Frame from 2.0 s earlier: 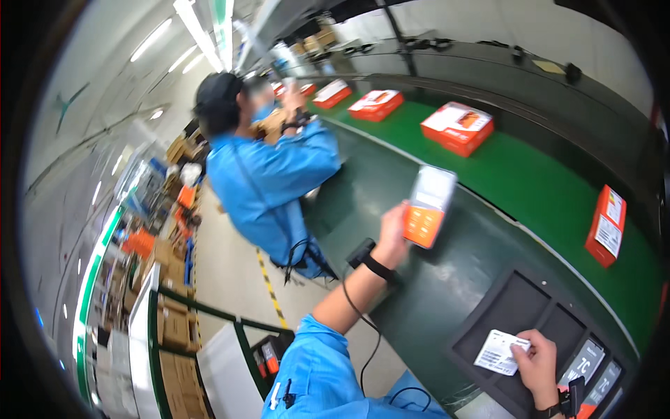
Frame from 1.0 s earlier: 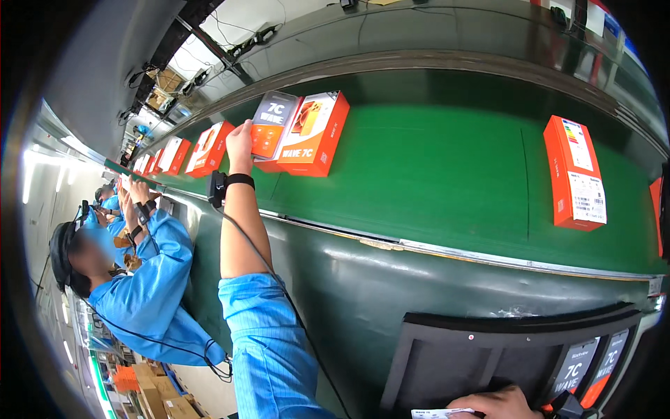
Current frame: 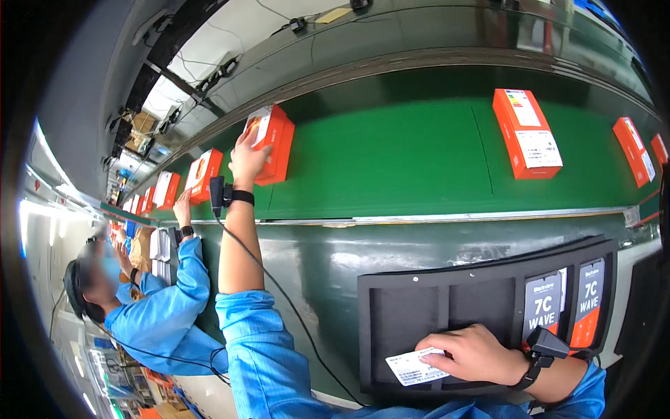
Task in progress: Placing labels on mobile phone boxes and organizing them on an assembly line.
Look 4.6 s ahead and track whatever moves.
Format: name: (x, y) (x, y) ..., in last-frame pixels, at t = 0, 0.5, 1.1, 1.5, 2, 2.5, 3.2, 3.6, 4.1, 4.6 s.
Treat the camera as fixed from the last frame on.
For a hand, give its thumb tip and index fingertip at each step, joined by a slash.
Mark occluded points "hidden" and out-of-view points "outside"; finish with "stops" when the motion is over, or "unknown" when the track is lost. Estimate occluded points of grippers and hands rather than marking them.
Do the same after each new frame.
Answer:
phone in 7C Wave sleeve: (541, 311) (541, 311) (541, 311) (541, 311) (541, 311) (541, 311) (541, 311) (524, 329) (516, 322) (483, 308)
white barcode label: (418, 366) (433, 363) (460, 391) (525, 310) (527, 240) stops
white barcode label: (562, 288) (562, 288) (562, 288) (562, 288) (562, 288) (562, 288) (562, 288) (552, 294) (538, 301) (524, 308)
orange phone box with lid: (267, 136) (284, 143) (421, 153) stops
left hand: (270, 149)/(254, 127) (282, 149)/(270, 128) (272, 154)/(274, 151) (413, 249)/(414, 244) (307, 154)/(309, 159) (512, 334)/(517, 298) (542, 306)/(550, 275) (512, 305)/(512, 271) (497, 357)/(508, 340) (449, 332)/(453, 296)
right hand: (425, 361)/(423, 352) (423, 365)/(423, 355) (423, 351)/(416, 340) (476, 262)/(475, 246) (467, 274)/(470, 249) (618, 209)/(618, 197) (576, 274)/(574, 271) (545, 289)/(543, 277) (534, 291)/(539, 273) (535, 305)/(538, 293)

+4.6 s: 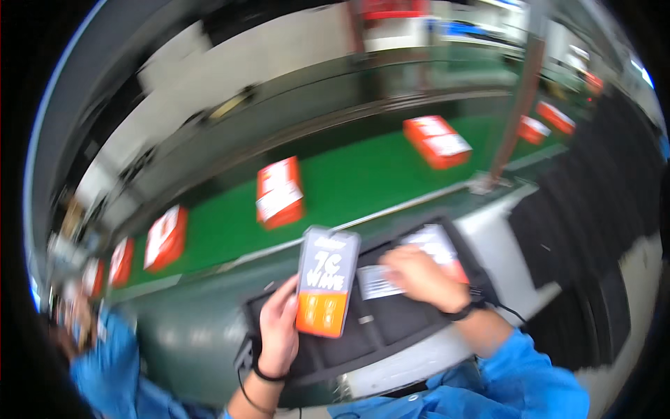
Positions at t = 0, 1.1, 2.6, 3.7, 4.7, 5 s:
phone in 7C Wave sleeve: (327, 282) (161, 243) hidden hidden hidden hidden
white barcode label: (379, 281) (366, 295) (321, 302) (292, 277) (240, 341) (225, 341)
orange phone box with lid: (166, 237) (166, 237) (168, 228) (241, 306) (259, 315) (259, 315)
left hand: (297, 297)/(299, 277) (153, 239)/(154, 247) (178, 232)/(167, 212) (227, 304)/(237, 291) (238, 343)/(233, 316) (227, 343)/(223, 331)
right hand: (389, 276)/(385, 265) (371, 283)/(368, 275) (323, 301)/(324, 295) (303, 284)/(303, 271) (244, 332)/(242, 328) (235, 327)/(234, 321)

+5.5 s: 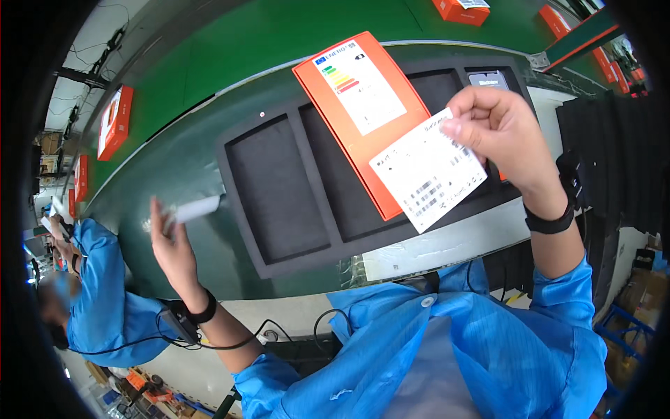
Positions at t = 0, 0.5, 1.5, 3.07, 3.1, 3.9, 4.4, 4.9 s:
phone in 7C Wave sleeve: (490, 105) (490, 105) (490, 105) (490, 105) (490, 105) (484, 129) (468, 118) (167, 115)
white barcode label: (428, 170) (411, 163) (409, 165) (332, 104) (316, 79) hidden hidden hidden
white barcode label: hidden hidden hidden hidden hidden hidden (514, 109) (482, 115)
white label backing paper: (192, 211) (212, 222) stops
orange phone box with lid: (366, 124) (366, 124) (366, 124) (326, 44) (307, 16) outside stops
left hand: (175, 221)/(161, 205) (353, 239)/(352, 188) (368, 231)/(372, 180) (324, 110)/(279, 53) (295, 72)/(248, 18) (453, 101)/(443, 78) (464, 160)/(466, 148) (141, 143)/(152, 120)
right hand: (443, 124)/(443, 125) (430, 127)/(435, 125) (428, 130)/(436, 129) (462, 141)/(446, 106) (473, 138)/(458, 107) (534, 152)/(519, 144) (521, 141)/(498, 142) (495, 138)/(496, 96)

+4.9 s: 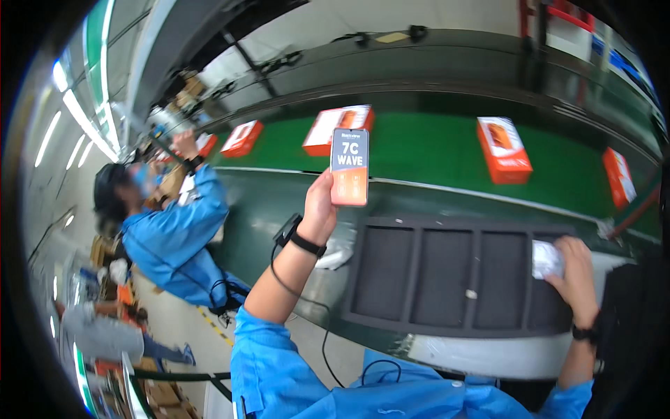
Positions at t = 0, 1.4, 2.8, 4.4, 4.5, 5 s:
black foam tray: (466, 278) (466, 278) (466, 278) (616, 306) (621, 356) (493, 413)
white barcode label: (546, 260) (527, 250) (364, 121) (402, 156) stops
white label backing paper: (335, 257) hidden (281, 309) hidden hidden hidden
orange phone box with lid: (355, 120) (327, 108) (411, 151) stops
left hand: (330, 172)/(343, 163) (332, 128)/(318, 109) (223, 257)/(212, 250) (335, 330)/(352, 279) (345, 351)/(373, 307) (385, 324)/(394, 311)
right hand: (551, 279)/(560, 248) (526, 260)/(535, 243) (367, 117)/(372, 111) unknown

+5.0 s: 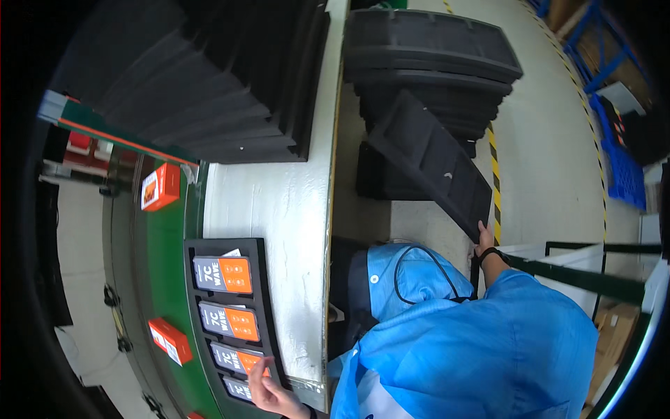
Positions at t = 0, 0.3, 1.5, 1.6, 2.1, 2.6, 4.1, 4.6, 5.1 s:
phone in 7C Wave sleeve: (241, 390) (241, 390) (246, 399) (244, 400) outside outside hidden hidden hidden
white barcode label: hidden hidden hidden (253, 397) (256, 391) (268, 403) (276, 408) (281, 405) (231, 401)
orange phone box with lid: (202, 412) (202, 412) (202, 412) (202, 412) (202, 412) (202, 412) (198, 411) (195, 403) (196, 387)
left hand: (261, 376)/(260, 362) (252, 384)/(245, 379) (244, 398)/(244, 390) (253, 400)/(254, 388) outside outside (202, 410)/(190, 414) (195, 412)/(191, 406) (209, 398)/(200, 403)
right hand: (478, 220)/(478, 217) (487, 168)/(493, 167) (219, 367)/(220, 370) (213, 365)/(215, 367) (262, 382)/(240, 385) (272, 400)/(260, 403) (273, 407)/(262, 405) (269, 410)/(270, 408) (221, 401)/(219, 399)

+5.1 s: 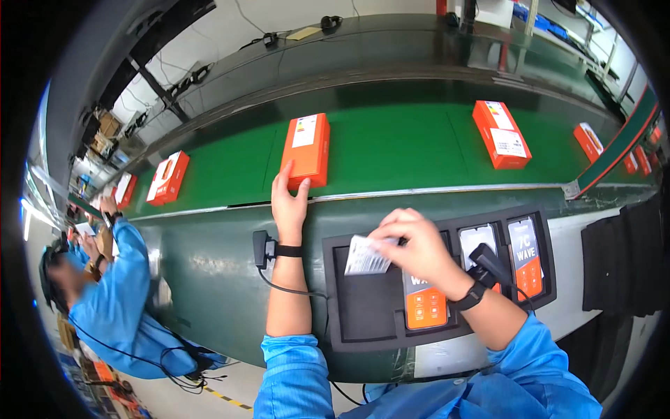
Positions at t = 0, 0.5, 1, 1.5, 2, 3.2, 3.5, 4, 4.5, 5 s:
phone in 7C Wave sleeve: (424, 288) (424, 288) (424, 288) (424, 288) (428, 288) (183, 214) (159, 183) (171, 172) (180, 164) (180, 164)
white barcode label: (370, 255) (322, 150) (363, 145) stops
white barcode label: hidden hidden hidden hidden hidden (393, 325) (387, 314) (365, 303) (349, 310) (356, 319)
orange phone box with lid: (306, 150) (364, 137) stops
orange phone box with lid: (171, 177) (171, 177) (171, 177) (171, 177) (171, 177) (171, 177) (171, 177) (171, 177) (209, 163) (170, 156)
left hand: (307, 179)/(291, 161) (312, 183)/(294, 157) (298, 183)/(301, 168) (383, 293)/(376, 269) (395, 289)/(401, 294) (170, 219)/(176, 213) (149, 182)/(151, 182) (157, 171)/(157, 171) (210, 156)/(198, 149) (180, 165)/(163, 149)
right hand: (377, 245)/(375, 238) (333, 142)/(338, 144) (417, 173)/(421, 176) (446, 223)/(442, 227) (453, 223)/(446, 226) (404, 314)/(403, 310) (398, 304)/(400, 303) (378, 294)/(381, 292) (365, 298)/(368, 296) (368, 308)/(369, 305)

